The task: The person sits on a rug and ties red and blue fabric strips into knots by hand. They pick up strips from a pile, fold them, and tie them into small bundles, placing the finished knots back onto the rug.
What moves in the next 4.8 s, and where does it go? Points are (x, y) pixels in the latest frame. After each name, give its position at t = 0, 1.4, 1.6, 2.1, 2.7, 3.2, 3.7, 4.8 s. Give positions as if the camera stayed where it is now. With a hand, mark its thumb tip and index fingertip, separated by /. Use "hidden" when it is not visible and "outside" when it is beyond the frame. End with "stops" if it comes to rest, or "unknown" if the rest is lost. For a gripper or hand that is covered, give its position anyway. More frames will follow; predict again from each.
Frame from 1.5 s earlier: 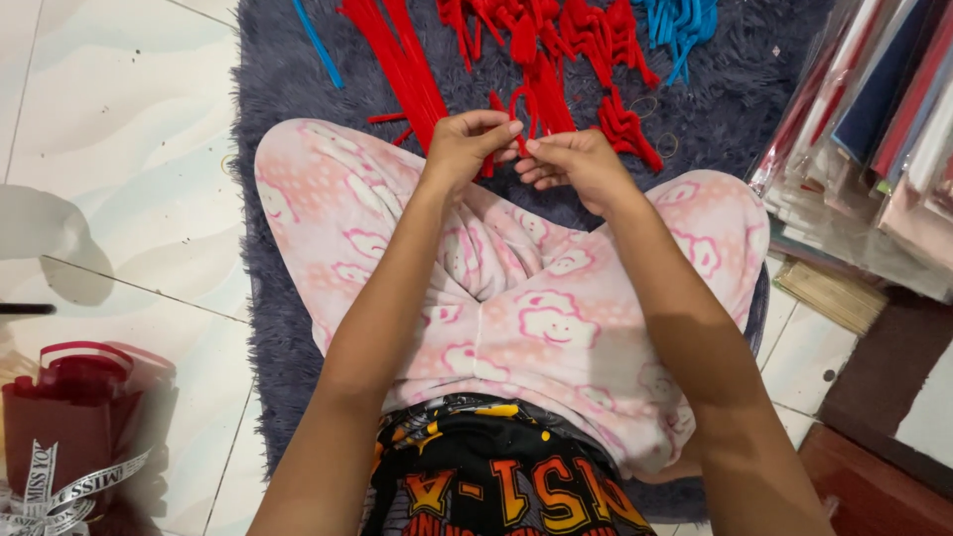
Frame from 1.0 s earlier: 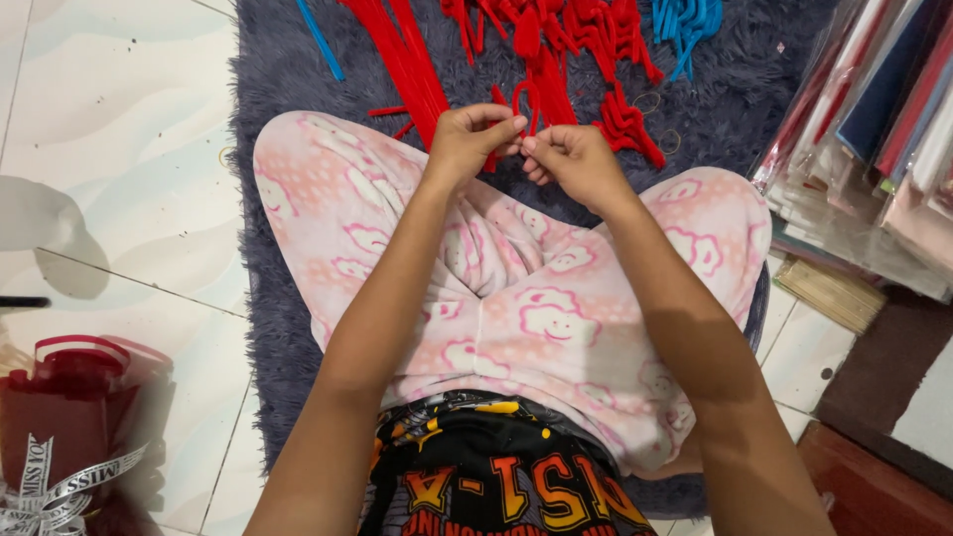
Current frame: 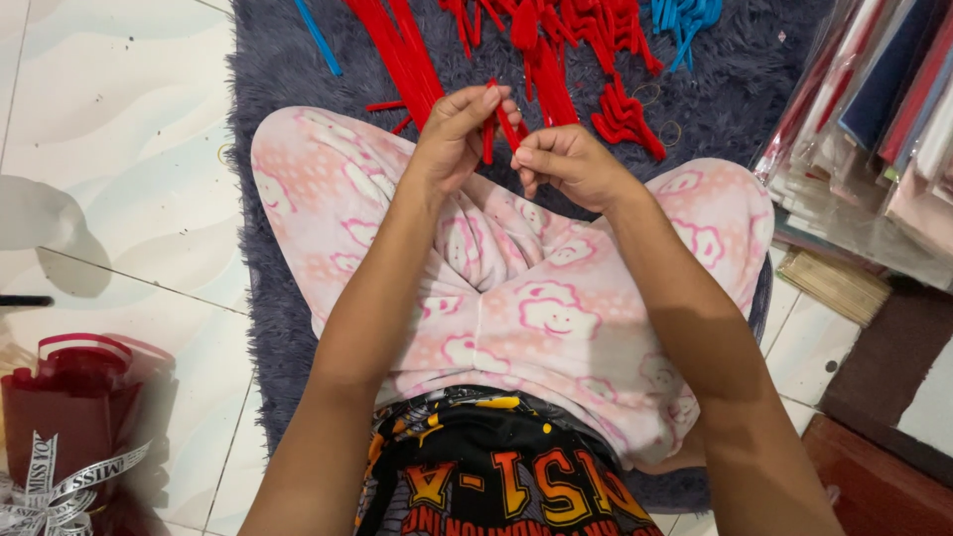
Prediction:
bunch of folded red pipe cleaners: (500, 125) (498, 143) (447, 130) (395, 90) (402, 89) (389, 73) (434, 81) (376, 166)
long red pipe cleaner: hidden hidden hidden hidden hidden (432, 79) (492, 85) (527, 178)
left hand: (495, 95)/(508, 92) (505, 128)/(520, 110) (460, 95)/(460, 81) (386, 55)/(382, 42) (399, 56)/(407, 39) (380, 33)/(383, 13) (454, 94)/(468, 87) (412, 201)/(417, 190)
right hand: (519, 158)/(517, 167) (514, 135)/(508, 153) (506, 106)/(499, 115) (414, 128)/(440, 121) (428, 107)/(433, 116) (439, 87)/(443, 85) (528, 89)/(525, 76) (664, 172)/(662, 167)

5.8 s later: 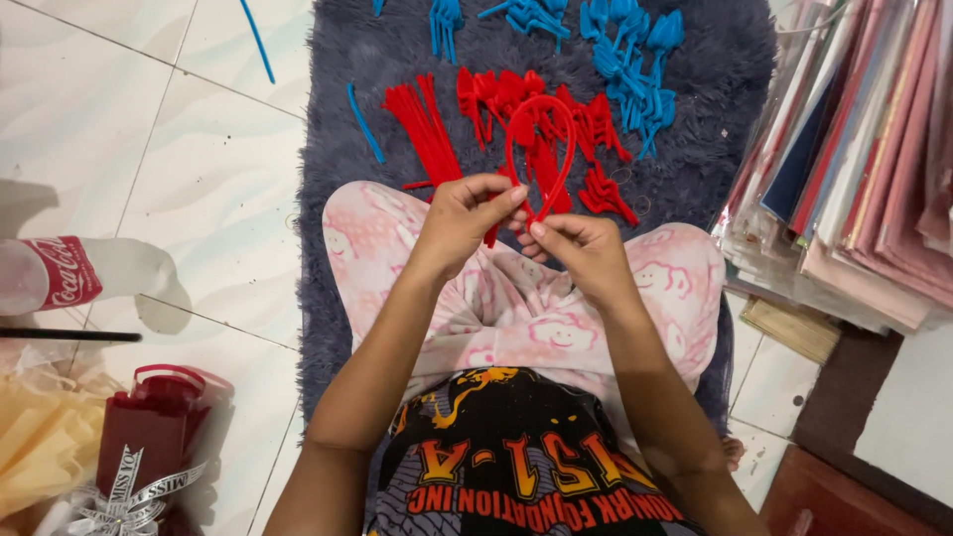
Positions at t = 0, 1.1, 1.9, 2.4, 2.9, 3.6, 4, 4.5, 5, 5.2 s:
bunch of folded red pipe cleaners: (494, 220) (492, 218) (482, 227) (498, 227) (497, 230) (504, 229) (498, 222) (493, 232) (497, 243) (503, 250)
long red pipe cleaner: (542, 137) (507, 229) (507, 257) (525, 267) (540, 247) (615, 219) (559, 243) (536, 263) stops
left hand: (522, 194)/(521, 191) (492, 202)/(513, 175) (482, 193)/(491, 190) (527, 233)/(527, 215) (519, 246)/(529, 234) (512, 245)/(533, 180) (507, 250)/(534, 187) (491, 261)/(526, 203) (492, 271)/(527, 209) (509, 278)/(531, 215)
right hand: (530, 227)/(526, 232) (531, 292)/(527, 300) (527, 309)/(524, 318) (522, 254)/(520, 253) (557, 258)/(550, 257) (593, 228)/(596, 226) (540, 240)/(537, 233) (522, 254)/(524, 246) (515, 264)/(517, 255) (518, 269)/(516, 241)

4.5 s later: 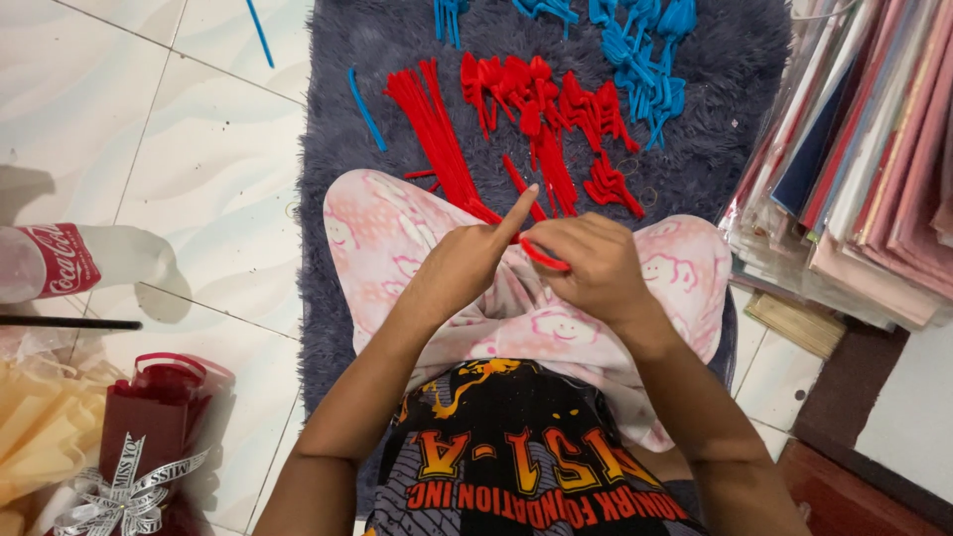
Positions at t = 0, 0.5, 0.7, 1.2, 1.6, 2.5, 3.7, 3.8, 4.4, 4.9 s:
bunch of folded red pipe cleaners: (496, 222) (500, 233) (506, 240) (504, 257) (505, 259) (528, 281) (553, 315) (553, 315) (497, 253) (502, 247)
long red pipe cleaner: (541, 255) (530, 253) (536, 250) (541, 269) (548, 272) (543, 280) (563, 314) (564, 314) (499, 182) (505, 177)
left hand: (494, 251)/(531, 192) (495, 262)/(532, 198) (512, 269)/(536, 204) (523, 277)/(539, 264) (515, 273)/(526, 260) (529, 292)/(539, 281) (544, 327)/(555, 337) (546, 327)/(557, 337) (507, 221)/(516, 231) (512, 215)/(525, 219)
right hand: (526, 245)/(528, 237) (518, 255)/(520, 246) (521, 260)/(520, 231) (564, 287)/(559, 282) (552, 302)/(540, 254) (544, 285)/(552, 288) (575, 314)/(602, 319) (576, 315)/(597, 321) (538, 260)/(544, 220) (525, 257)/(514, 239)

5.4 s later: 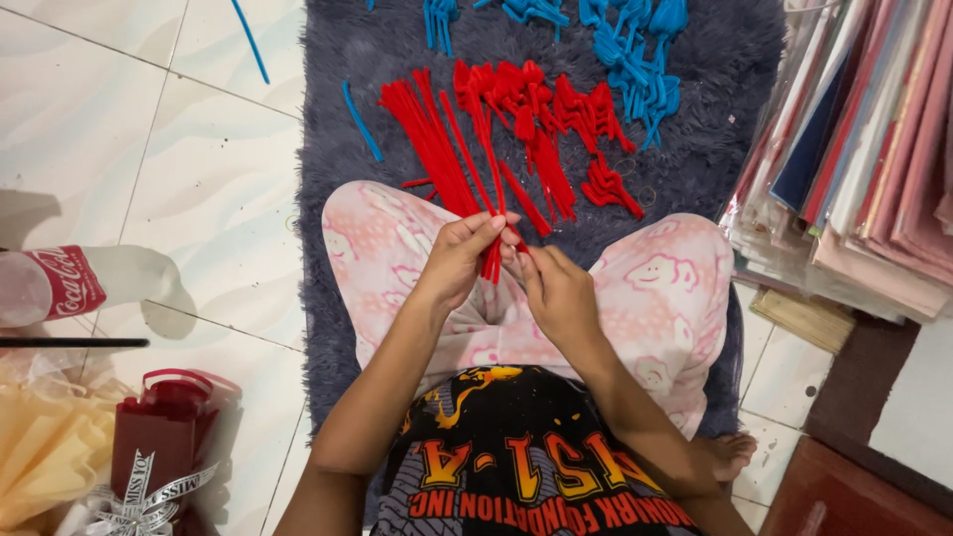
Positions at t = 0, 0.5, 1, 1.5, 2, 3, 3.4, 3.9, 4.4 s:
bunch of folded red pipe cleaners: (499, 252) (496, 254) (497, 254) (508, 250) (519, 249) (516, 280) (515, 282) (500, 323) (500, 338)
long red pipe cleaner: (488, 186) (495, 190) (493, 195) (499, 185) (511, 184) (561, 206) (564, 208) (570, 301) (572, 308)
left hand: (501, 218)/(514, 218) (502, 227)/(514, 233) (505, 232)/(511, 240) (514, 217)/(522, 220) (529, 216)/(536, 221) (537, 263)/(548, 268) (529, 262)/(537, 262) (523, 311)/(526, 319) (522, 329)/(529, 334)
right hand: (524, 258)/(519, 258) (528, 266)/(534, 274) (528, 270)/(531, 277) (525, 264)/(525, 288) (532, 266)/(526, 289) (529, 236)/(527, 245) (533, 231)/(531, 235) (533, 304)/(516, 293) (531, 324)/(521, 320)

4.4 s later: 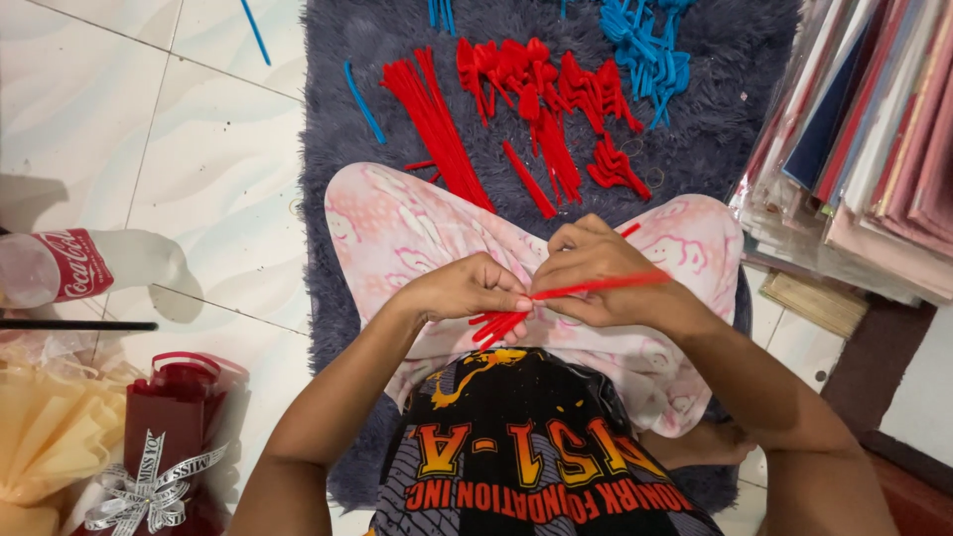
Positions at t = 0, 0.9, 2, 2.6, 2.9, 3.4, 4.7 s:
bunch of folded red pipe cleaners: (505, 319) (525, 281) (511, 309) (508, 318) (524, 301) (524, 275) (528, 267)
long red pipe cleaner: (578, 287) (544, 246) (562, 308) (555, 330) (537, 270) (528, 257) (527, 262)
left hand: (527, 309)/(535, 315) (527, 280)/(525, 276) (525, 304)/(535, 308) (529, 315)/(536, 317) (531, 307)/(541, 303) (522, 281)/(527, 273) (521, 265)/(523, 257)
right hand: (536, 303)/(526, 299) (538, 275)/(538, 269) (549, 300)/(535, 295) (536, 307)/(529, 303) (536, 298)/(549, 295) (533, 275)/(531, 270) (532, 260)/(531, 255)

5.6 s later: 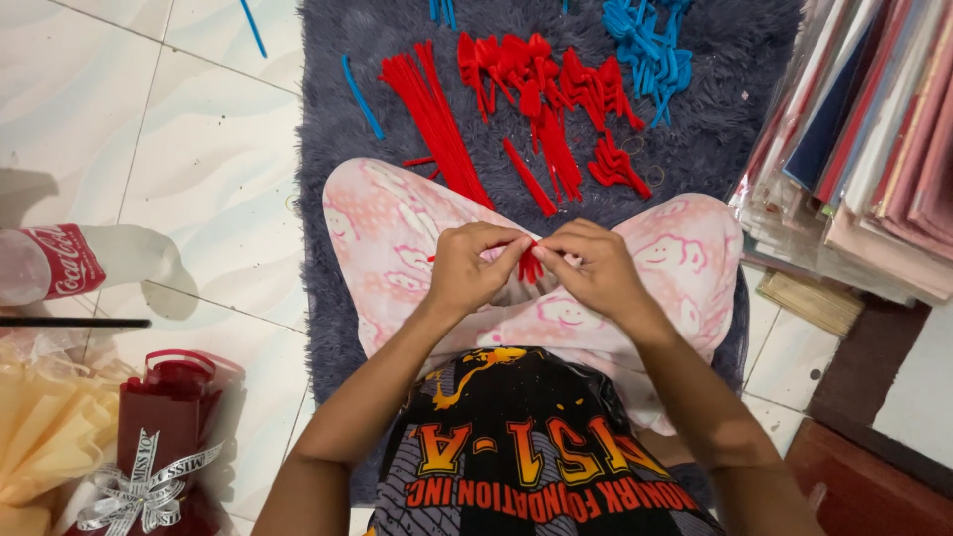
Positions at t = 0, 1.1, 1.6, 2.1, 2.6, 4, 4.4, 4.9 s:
bunch of folded red pipe cleaners: (530, 261) (541, 227) (532, 216) (535, 211) (531, 209) (542, 281) (534, 300) (511, 304)
left hand: (527, 242)/(530, 240) (535, 226)/(548, 215) (535, 209)/(546, 194) (543, 193)/(559, 214) (540, 201)/(562, 202) (546, 288)/(538, 305) (543, 314)/(529, 336) (517, 313)/(514, 335)
right hand: (536, 251)/(529, 251) (544, 234)/(540, 226) (539, 233)/(532, 242) (536, 225)/(531, 244) (526, 252)/(523, 247) (553, 275)/(558, 267) (544, 288)/(565, 304) (525, 288)/(546, 292)

